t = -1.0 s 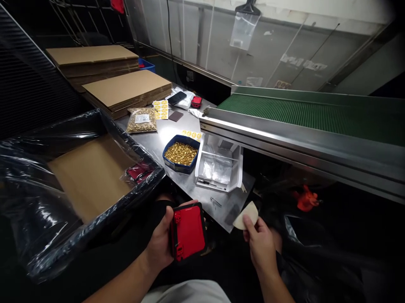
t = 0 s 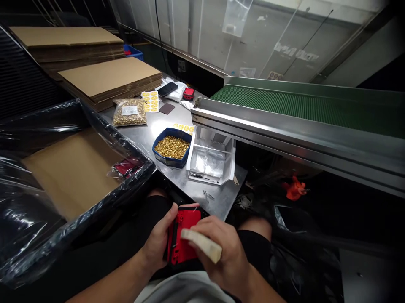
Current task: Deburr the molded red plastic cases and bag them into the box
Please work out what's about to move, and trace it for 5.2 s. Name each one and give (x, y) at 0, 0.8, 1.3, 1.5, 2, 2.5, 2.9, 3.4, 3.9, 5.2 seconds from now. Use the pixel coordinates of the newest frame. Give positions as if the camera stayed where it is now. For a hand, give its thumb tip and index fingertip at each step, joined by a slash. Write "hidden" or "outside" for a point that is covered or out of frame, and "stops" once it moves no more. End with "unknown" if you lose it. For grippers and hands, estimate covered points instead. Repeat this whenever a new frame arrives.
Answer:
red and black plastic case: (185, 235) (182, 241) (191, 239) (191, 242) (189, 251) (185, 256) (181, 249) (181, 244) (180, 248) (180, 266)
beige half-round sponge pad: (201, 244) (224, 207) (220, 201) stops
metal nail clipper: (208, 196) (208, 196) (208, 196) (208, 196) (208, 196) (208, 196) (208, 196) (205, 196) (222, 211) (215, 239)
left hand: (179, 204)/(196, 206) (168, 206)/(201, 216) (199, 280)/(202, 214) (204, 287)/(203, 216) (201, 302)/(201, 221) outside/(198, 226) (157, 276)/(192, 217) (163, 265)/(188, 209) (163, 292)/(189, 213) (193, 290)/(194, 230)
right hand: (195, 250)/(189, 235) (222, 205)/(229, 198) (212, 225)/(207, 211) (199, 251)/(203, 217) (193, 272)/(202, 224) (206, 232)/(200, 226) (208, 196)/(210, 192) (205, 199)/(206, 197) (220, 217)/(216, 205) (215, 247)/(217, 232)

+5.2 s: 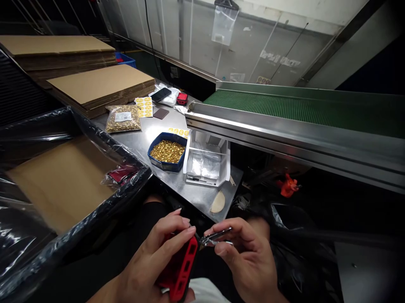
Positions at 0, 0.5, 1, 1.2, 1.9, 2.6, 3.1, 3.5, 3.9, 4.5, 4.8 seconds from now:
red and black plastic case: (180, 269) (182, 271) (184, 271) (184, 271) (183, 268) (182, 262) (181, 264) (178, 247) (182, 245) (165, 274) (164, 274)
metal nail clipper: (214, 238) (217, 239) (207, 238) (204, 239) (203, 236) (208, 227) (206, 229) (215, 209) (220, 220) (232, 229) (242, 227)
left hand: (194, 292)/(193, 231) (193, 286)/(197, 233) (189, 277)/(199, 233) (188, 276)/(199, 235) (189, 271)/(197, 231) (194, 272)/(194, 227) (187, 272)/(193, 227) (196, 277)/(185, 219) (197, 269)/(189, 215) (173, 244)/(171, 241) (165, 243)/(168, 244)
right hand: (214, 246)/(215, 232) (220, 255)/(219, 235) (213, 262)/(215, 237) (213, 260)/(213, 239) (215, 252)/(215, 235) (216, 242)/(219, 227) (214, 244)/(217, 231) (219, 213)/(224, 205) (221, 222)/(223, 217) (229, 228)/(231, 225) (230, 228)/(233, 224)

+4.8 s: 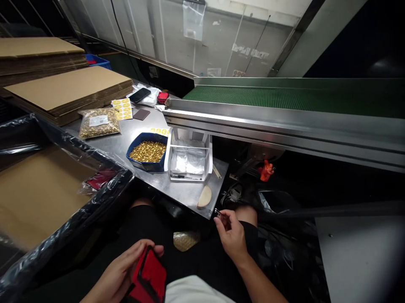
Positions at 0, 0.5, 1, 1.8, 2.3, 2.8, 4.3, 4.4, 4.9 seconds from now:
red and black plastic case: (147, 276) (150, 282) (144, 278) (141, 287) (141, 291) (141, 294) (168, 260) (169, 260) (166, 257)
metal nail clipper: (220, 215) (209, 226) (164, 250) (143, 255) (146, 250) (143, 255) (183, 217) stops
left hand: (148, 245)/(152, 246) (152, 250)/(154, 257) (133, 232)/(159, 233) (130, 232)/(163, 231) (135, 232)/(159, 237) (142, 231)/(153, 247) (172, 270)/(168, 236) (169, 271)/(167, 235) (159, 273)/(159, 244)
right hand: (215, 220)/(218, 215) (213, 219)/(206, 229) (163, 256)/(164, 258) (144, 261)/(145, 264) (153, 256)/(143, 244) (151, 257)/(143, 252) (188, 211)/(179, 224) (189, 210)/(178, 224) (186, 215)/(181, 226)

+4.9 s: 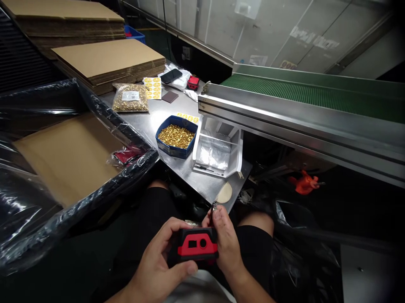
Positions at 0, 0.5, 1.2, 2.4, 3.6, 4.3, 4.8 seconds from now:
red and black plastic case: (197, 247) (194, 253) (196, 257) (205, 252) (193, 238) (194, 233) (196, 242)
metal nail clipper: (213, 211) (201, 219) (199, 220) (223, 211) (225, 220) (222, 233) hidden
left hand: (194, 262)/(190, 231) (202, 232)/(194, 250) (202, 231)/(192, 253) (185, 219)/(188, 242) (192, 219)/(191, 206) (204, 253)/(197, 203) (185, 253)/(198, 210)
right hand: (217, 209)/(210, 219) (204, 217)/(199, 230) (204, 216)/(199, 231) (230, 207)/(218, 216) (231, 218)/(219, 211) (205, 257)/(210, 216) (224, 222)/(217, 223)

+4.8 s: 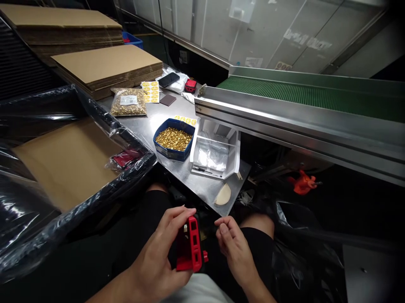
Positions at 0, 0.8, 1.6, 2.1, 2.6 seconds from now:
red and black plastic case: (191, 246) (179, 242) (176, 249) (171, 238) (168, 250)
metal nail clipper: hidden hidden hidden (218, 221) (220, 210)
left hand: (181, 257)/(193, 213) (143, 238)/(174, 197) (142, 215)/(184, 209) (143, 201)/(182, 196) (149, 205)/(189, 205)
right hand: (220, 225)/(214, 225) (185, 282)/(195, 223) (209, 239)/(184, 260) (214, 221)/(210, 220) (222, 207)/(220, 206)

